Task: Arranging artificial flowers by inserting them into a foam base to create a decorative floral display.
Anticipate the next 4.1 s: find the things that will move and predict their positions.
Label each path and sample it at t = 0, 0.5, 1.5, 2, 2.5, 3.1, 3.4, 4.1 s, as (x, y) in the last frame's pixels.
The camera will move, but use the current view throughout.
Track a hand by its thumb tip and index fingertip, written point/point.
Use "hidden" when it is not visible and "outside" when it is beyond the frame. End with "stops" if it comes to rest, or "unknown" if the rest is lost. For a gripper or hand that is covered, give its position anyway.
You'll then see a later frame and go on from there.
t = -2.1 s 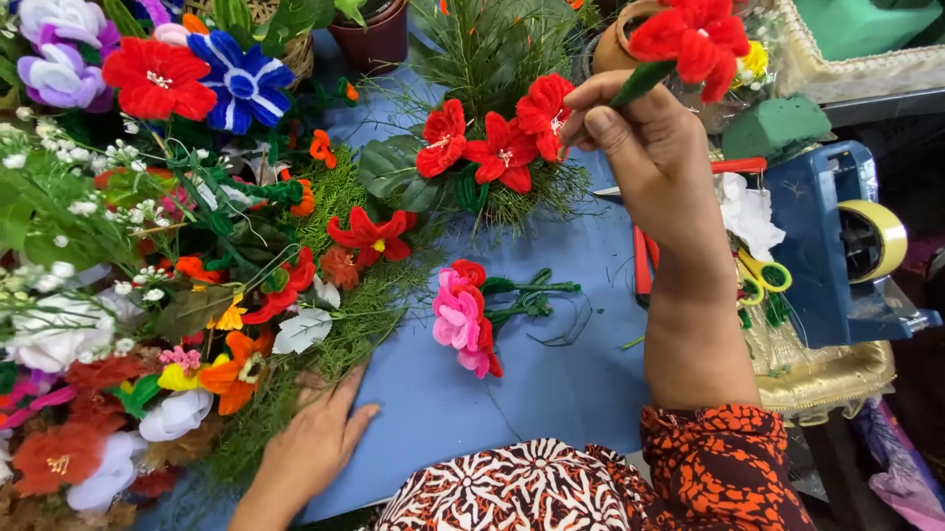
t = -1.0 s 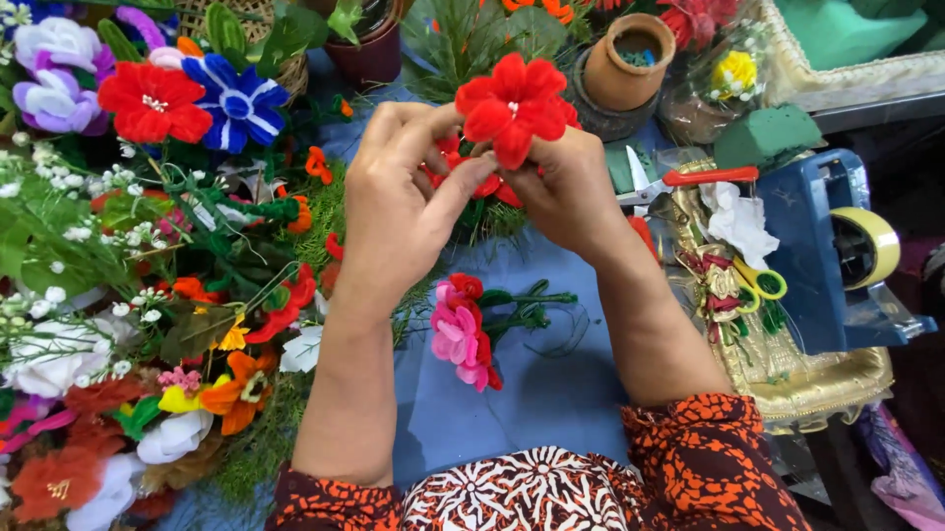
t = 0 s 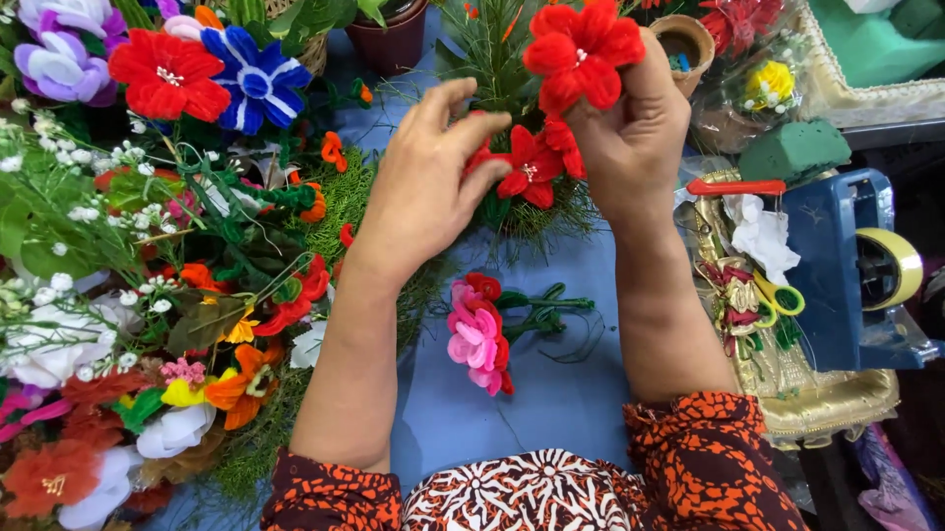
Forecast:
red pipe-cleaner flower: (580, 55) (519, 89) (508, 101) (507, 97) (509, 98) (515, 97) (516, 99) (514, 105)
left hand: (506, 163)/(502, 120) (507, 203)/(505, 166) (496, 113)/(495, 130) (500, 112)/(497, 127) (502, 113)/(488, 123) (507, 111)/(505, 73) (507, 113)/(505, 76) (507, 120)/(505, 91)
right hand: (557, 73)/(570, 38) (528, 106)/(524, 97) (513, 133)/(529, 102) (517, 116)/(522, 49) (524, 115)/(526, 67) (528, 105)/(522, 80) (528, 110)/(522, 83) (524, 118)/(520, 92)

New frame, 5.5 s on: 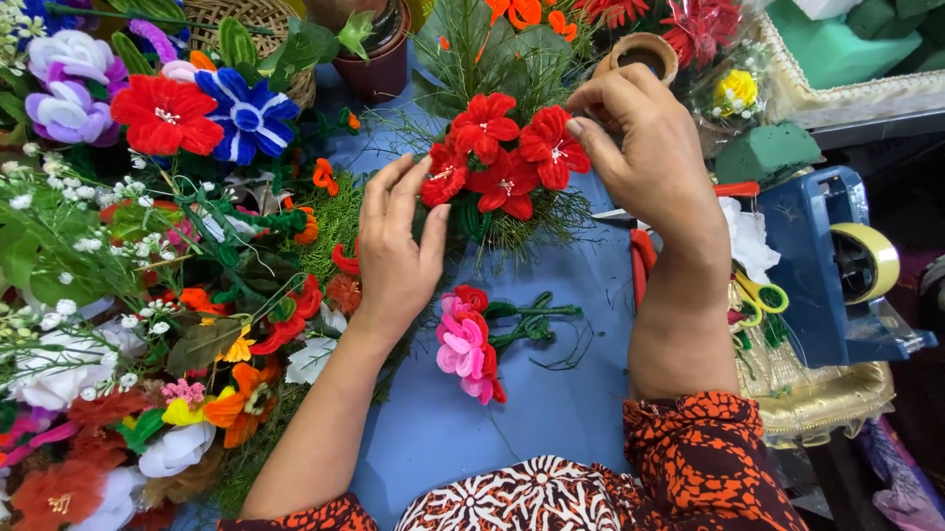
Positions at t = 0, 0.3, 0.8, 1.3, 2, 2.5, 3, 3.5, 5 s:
left hand: (440, 203)/(426, 161) (415, 227)/(415, 207) (438, 256)/(435, 253) (431, 285)/(421, 275) (423, 247)/(432, 216) (427, 204)/(439, 194) (442, 200)/(452, 185) (447, 206)/(457, 197) (456, 172)/(453, 163)
right hand: (573, 121)/(574, 109) (587, 119)/(583, 106) (629, 117)/(624, 96) (620, 200)/(585, 178) (614, 141)/(599, 129) (558, 105)/(560, 85) (587, 118)/(589, 126) (584, 148)/(587, 156) (582, 162)/(591, 183)

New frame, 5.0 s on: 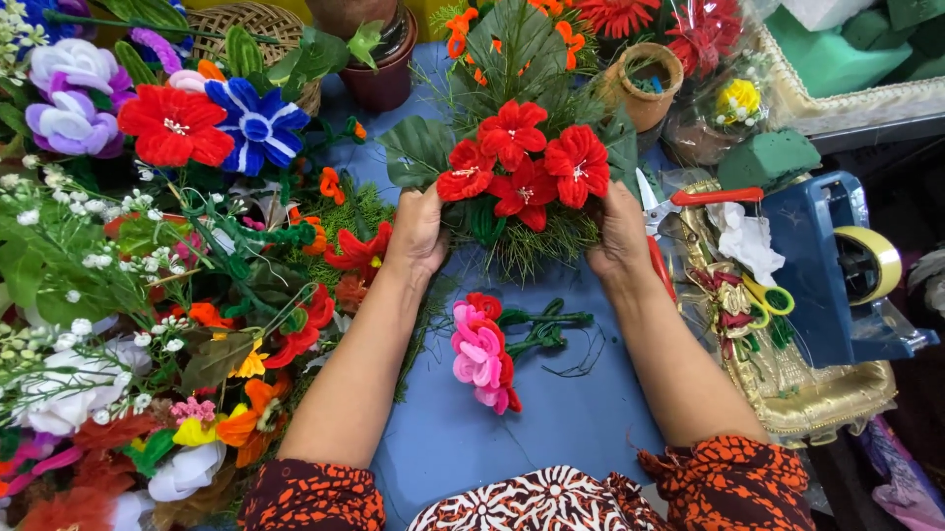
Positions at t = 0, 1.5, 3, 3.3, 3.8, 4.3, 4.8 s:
left hand: (464, 180)/(461, 171) (453, 172)/(451, 154) (451, 163)/(460, 170) (452, 167)/(459, 158) (456, 162)/(457, 153) (458, 163)/(452, 146) (458, 159)/(456, 154)
right hand: (590, 169)/(599, 189) (394, 117)/(463, 122) (626, 146)/(622, 149) (579, 135)/(581, 133) (569, 161)/(575, 164) (571, 160)/(576, 162) (575, 159)/(579, 157)

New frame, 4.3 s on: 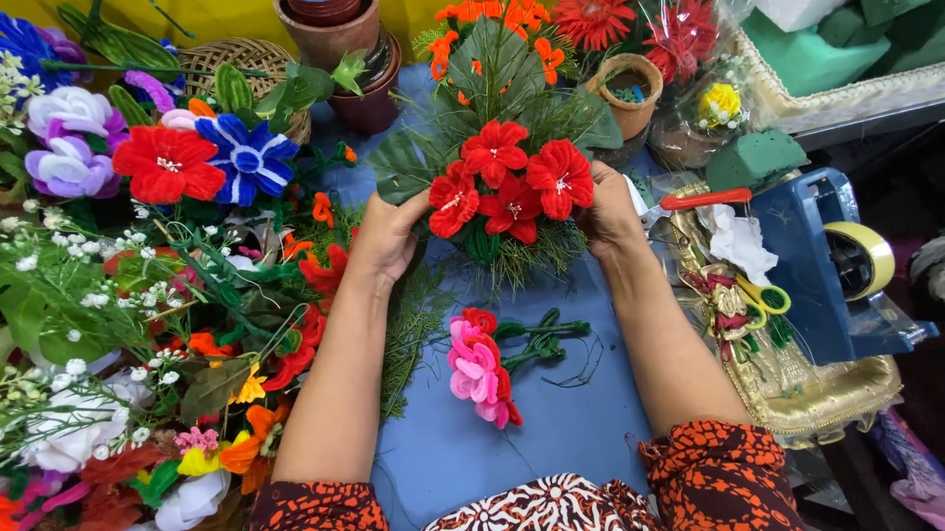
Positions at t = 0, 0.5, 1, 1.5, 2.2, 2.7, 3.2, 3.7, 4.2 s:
left hand: (446, 184)/(439, 167) (446, 180)/(444, 174) (434, 179)/(441, 175) (433, 192)/(436, 188) (433, 193)/(443, 191) (438, 181)/(458, 188) (428, 197)/(443, 213) (397, 176)/(444, 193) (422, 182)/(429, 182)
right hand: (559, 173)/(564, 174) (562, 173)/(566, 170) (573, 163)/(576, 155) (556, 150)/(563, 142) (562, 175)/(565, 175) (564, 171)/(569, 169) (552, 179)/(563, 183) (584, 173)/(584, 156) (576, 161)/(570, 162)

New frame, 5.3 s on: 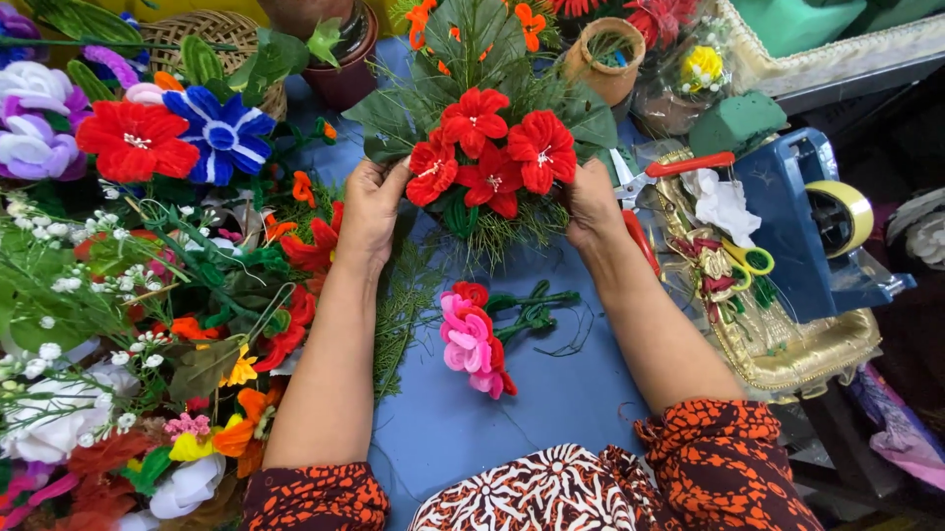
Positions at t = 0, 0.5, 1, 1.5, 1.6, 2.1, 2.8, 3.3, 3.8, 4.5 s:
white fabric flower: (723, 205) (723, 205) (723, 205) (723, 205) (723, 205) (723, 205) (725, 197) (711, 194) (728, 167) (720, 167)
right hand: (544, 153)/(545, 147) (579, 156)/(593, 132) (653, 218)/(665, 178) (710, 269)/(705, 259) (714, 266)/(710, 252) (731, 269)/(738, 264) (734, 244)/(748, 205) (731, 225)/(716, 211) (713, 201)/(699, 198) (695, 209)/(694, 207)

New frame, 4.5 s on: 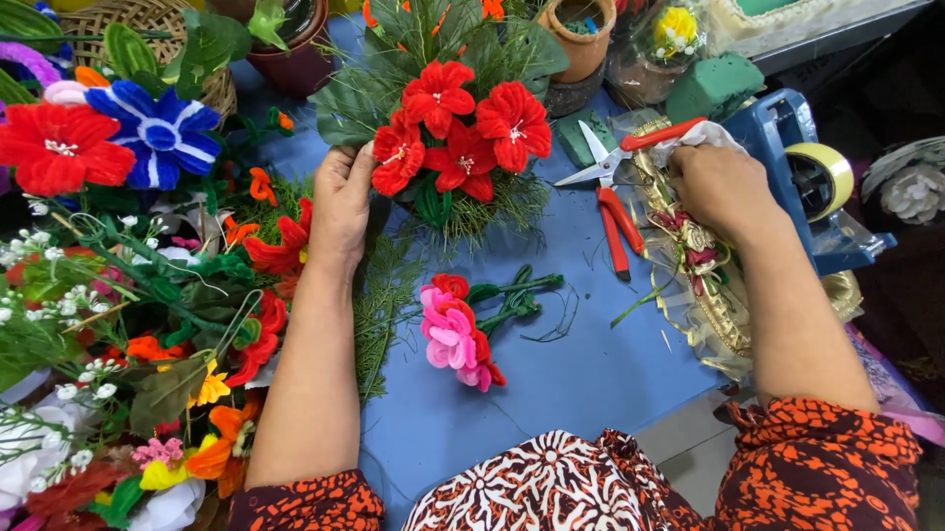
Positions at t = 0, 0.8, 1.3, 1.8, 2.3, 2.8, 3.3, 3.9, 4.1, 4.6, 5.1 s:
white fabric flower: (703, 137) (698, 135) (684, 171) stops
right hand: (677, 181)/(675, 179) (702, 162)/(690, 165) (740, 140)/(720, 129) (691, 160)/(651, 138) (695, 132)/(686, 123) (644, 102)/(646, 113) (664, 87)/(662, 95) (652, 239)/(649, 211) (659, 228)/(660, 218) (634, 230)/(645, 216) (624, 222)/(646, 216)

